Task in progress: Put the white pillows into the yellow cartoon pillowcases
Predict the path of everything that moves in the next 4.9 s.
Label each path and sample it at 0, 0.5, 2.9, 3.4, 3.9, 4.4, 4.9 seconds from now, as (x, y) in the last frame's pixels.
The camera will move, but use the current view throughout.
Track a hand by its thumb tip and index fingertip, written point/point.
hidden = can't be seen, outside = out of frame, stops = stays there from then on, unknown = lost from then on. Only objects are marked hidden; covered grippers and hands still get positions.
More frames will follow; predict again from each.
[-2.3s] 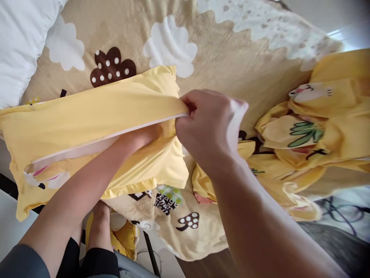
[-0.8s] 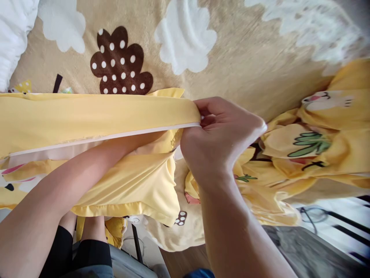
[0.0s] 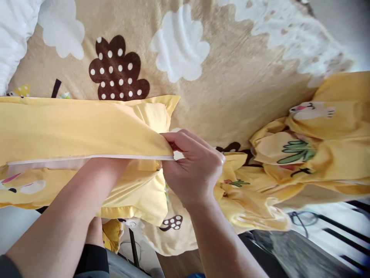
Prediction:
pillow in yellow cartoon pillowcase: (84, 151) (81, 152) (99, 150) (115, 160) (125, 137) (122, 135) (117, 134)

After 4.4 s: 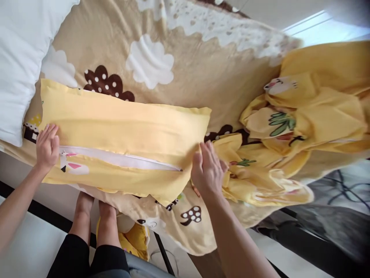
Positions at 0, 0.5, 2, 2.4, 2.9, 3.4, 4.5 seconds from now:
pillow in yellow cartoon pillowcase: (121, 141) (118, 140) hidden (120, 149) (121, 150) (126, 147) (132, 150)
left hand: (64, 134)/(64, 120) (69, 105)/(65, 95) unknown
right hand: (190, 148)/(195, 135) (192, 135)/(194, 128) unknown

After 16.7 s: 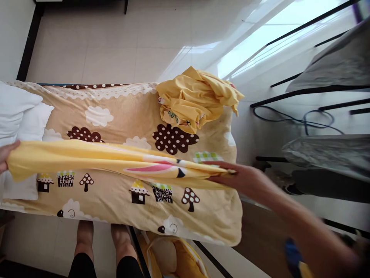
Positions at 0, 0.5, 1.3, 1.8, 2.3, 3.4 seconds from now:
yellow cartoon pillowcase: (121, 162) (129, 159) (122, 183) (110, 173) (107, 175) (108, 177)
right hand: (217, 164)/(222, 160) (215, 185)/(211, 177) (186, 201)/(190, 198) (171, 182)/(171, 179) unknown

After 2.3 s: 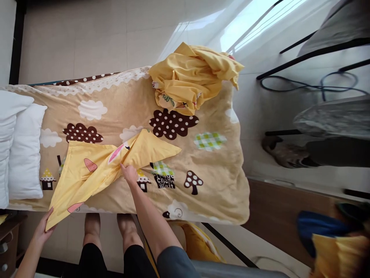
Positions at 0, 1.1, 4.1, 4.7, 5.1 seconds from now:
yellow cartoon pillowcase: (107, 168) (107, 171) (111, 142) (116, 152) (118, 173)
left hand: (56, 209)/(57, 207) (55, 214)/(52, 215) (53, 169)/(49, 169) (54, 180)/(51, 181) (51, 191)/(48, 196)

